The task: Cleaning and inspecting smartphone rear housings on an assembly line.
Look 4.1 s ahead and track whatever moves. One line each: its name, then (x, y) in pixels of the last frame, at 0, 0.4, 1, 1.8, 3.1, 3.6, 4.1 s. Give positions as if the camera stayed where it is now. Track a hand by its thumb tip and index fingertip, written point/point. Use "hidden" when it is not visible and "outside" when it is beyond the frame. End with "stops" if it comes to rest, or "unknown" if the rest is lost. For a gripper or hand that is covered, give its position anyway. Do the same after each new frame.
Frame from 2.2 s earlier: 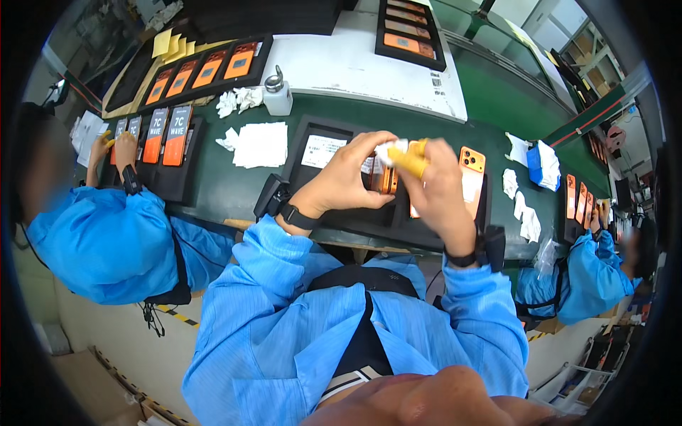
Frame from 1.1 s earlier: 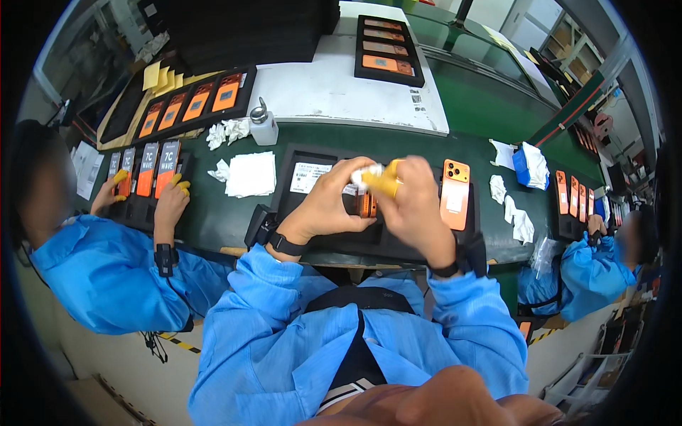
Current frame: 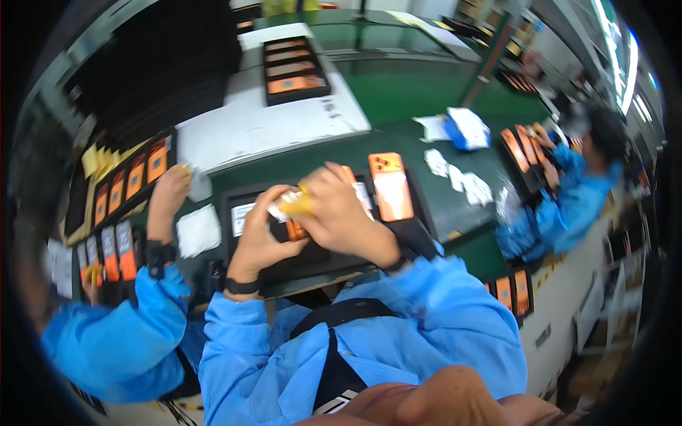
crumpled white wipe: (281, 206) (325, 143) (436, 188) stops
orange smartphone: (292, 225) (298, 218) (298, 219) (239, 200) (241, 214) stops
orange smartphone: (300, 224) (307, 216) (303, 217) (285, 178) (288, 204) stops
left hand: (303, 240)/(289, 187) (310, 240)/(301, 190) (308, 239)/(297, 190) (261, 216)/(275, 195) (380, 361)/(395, 345) (122, 226)/(118, 215) (124, 227)/(123, 223)
right hand: (296, 217)/(289, 209) (331, 149)/(335, 145) (323, 215)/(329, 208) (298, 199)/(312, 196) (309, 240)/(300, 220) (387, 218)/(387, 199) (424, 211)/(425, 191)

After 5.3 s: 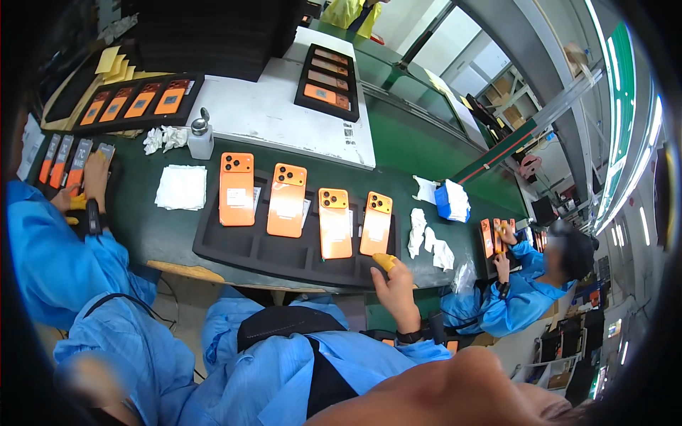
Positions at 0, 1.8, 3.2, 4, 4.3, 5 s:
right hand: (373, 270)/(376, 259) (367, 270)/(369, 260) (367, 276)/(366, 266) (358, 277)/(356, 268) (362, 273)/(360, 264) (362, 275)/(362, 267)

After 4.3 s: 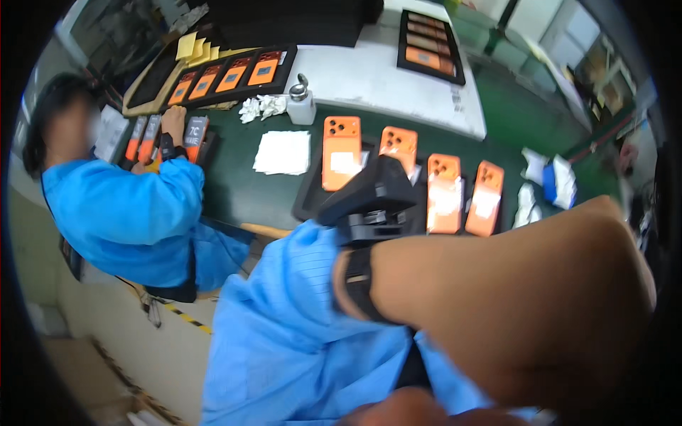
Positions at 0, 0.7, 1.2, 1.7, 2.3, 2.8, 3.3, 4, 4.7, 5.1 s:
orange smartphone: (443, 193) (443, 193) (443, 193) (443, 193) (443, 193) (443, 193) (474, 191) (457, 191) stops
clear protective plastic film: hidden hidden hidden hidden hidden hidden hidden hidden (489, 208) (554, 179)
left hand: (562, 388)/(547, 368) (207, 321)/(245, 195) (606, 348)/(613, 296) unknown
right hand: (468, 254)/(468, 244) (468, 256)/(469, 247) (468, 254)/(470, 245) (478, 252)/(477, 244) (501, 246)/(502, 237) (475, 243)/(478, 225) (475, 242)/(478, 224) (474, 243)/(469, 231) (487, 231)/(486, 225) (555, 197)/(557, 191)

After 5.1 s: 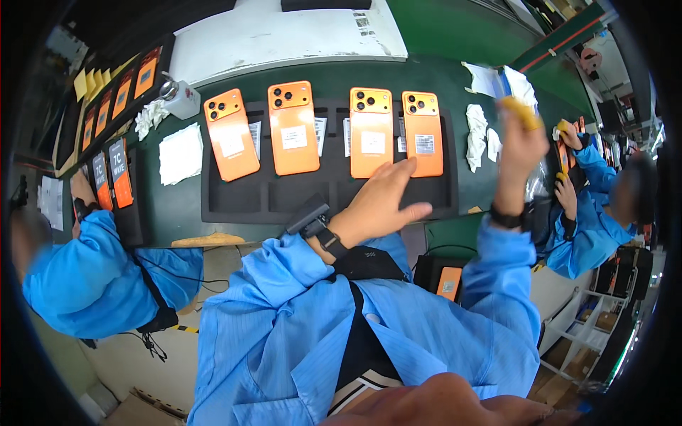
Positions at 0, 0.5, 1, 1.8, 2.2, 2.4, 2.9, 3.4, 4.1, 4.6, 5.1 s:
clear protective plastic film: (501, 87) (299, 143) (295, 147) (300, 147) (298, 143) (303, 149) (381, 168) (295, 150) (230, 164) stops
left hand: (426, 213)/(413, 160) (296, 149)/(290, 122) (302, 167)/(268, 132) (306, 163)/(296, 138) (307, 165)/(290, 137) (306, 164)/(290, 138) (366, 181)/(374, 166) (293, 152)/(315, 147) (228, 171)/(234, 151) (225, 171)/(218, 149) (232, 174)/(226, 152)
right hand: (507, 109)/(509, 101) (394, 180)/(391, 159) (366, 184)/(358, 179) (366, 186)/(354, 178) (367, 182)/(361, 178) (377, 170)/(374, 167) (442, 78)/(435, 76) (321, 201)/(308, 157) (292, 233)/(271, 193) (299, 177)/(294, 170) (295, 174)/(296, 165)

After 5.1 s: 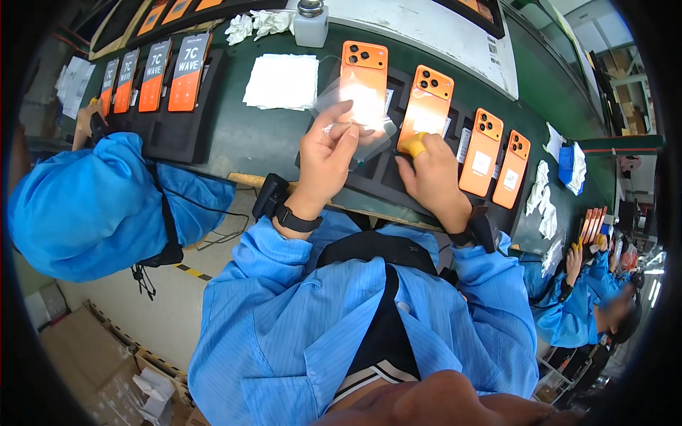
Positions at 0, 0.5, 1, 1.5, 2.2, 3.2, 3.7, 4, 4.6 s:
clear protective plastic film: (355, 115) (354, 115) (358, 117) (419, 155) (364, 115) (292, 101) (365, 117) (365, 114) (342, 108)
left hand: (355, 130)/(353, 103) (357, 132)/(355, 106) (359, 133)/(363, 115) (411, 170)/(418, 152) (363, 123)/(381, 122) (298, 111)/(304, 99) (349, 116)/(354, 111) (354, 113)/(356, 115) (334, 112)/(345, 104)
right hand: (406, 156)/(410, 148) (400, 162)/(404, 152) (423, 141)/(424, 139) (428, 137)/(426, 134) (377, 191)/(375, 183) (352, 137)/(356, 132) (389, 106)/(385, 102) (493, 94)/(483, 87) (369, 141)/(366, 133)

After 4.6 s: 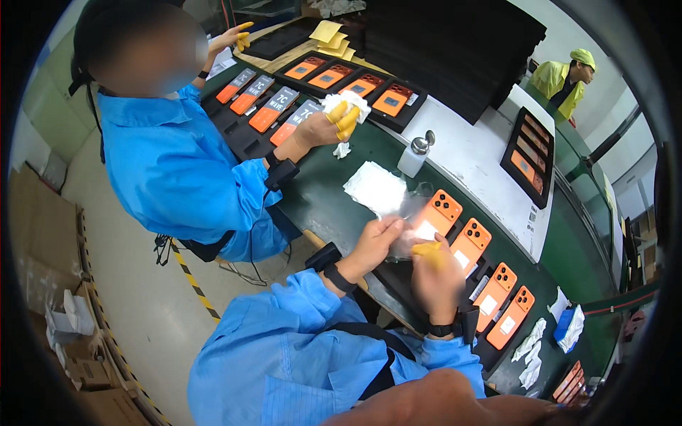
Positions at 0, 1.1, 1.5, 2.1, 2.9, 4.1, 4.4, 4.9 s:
clear protective plastic film: (410, 226) (421, 242) (424, 244) (413, 247) (386, 243) (298, 218) (305, 207) (319, 223)
left hand: (403, 227)/(412, 225) (376, 233)/(377, 230) (252, 226)/(231, 211) (374, 255)/(377, 241) (376, 243)/(378, 216) (302, 216)/(276, 196) (317, 229)/(314, 199) (362, 252)/(366, 239)
right hand: (418, 256)/(419, 249) (434, 240)/(441, 217) (437, 239)/(445, 217) (423, 244)/(438, 216) (415, 235)/(439, 206) (425, 241)/(437, 220) (417, 242)/(428, 222) (468, 283)/(480, 263)

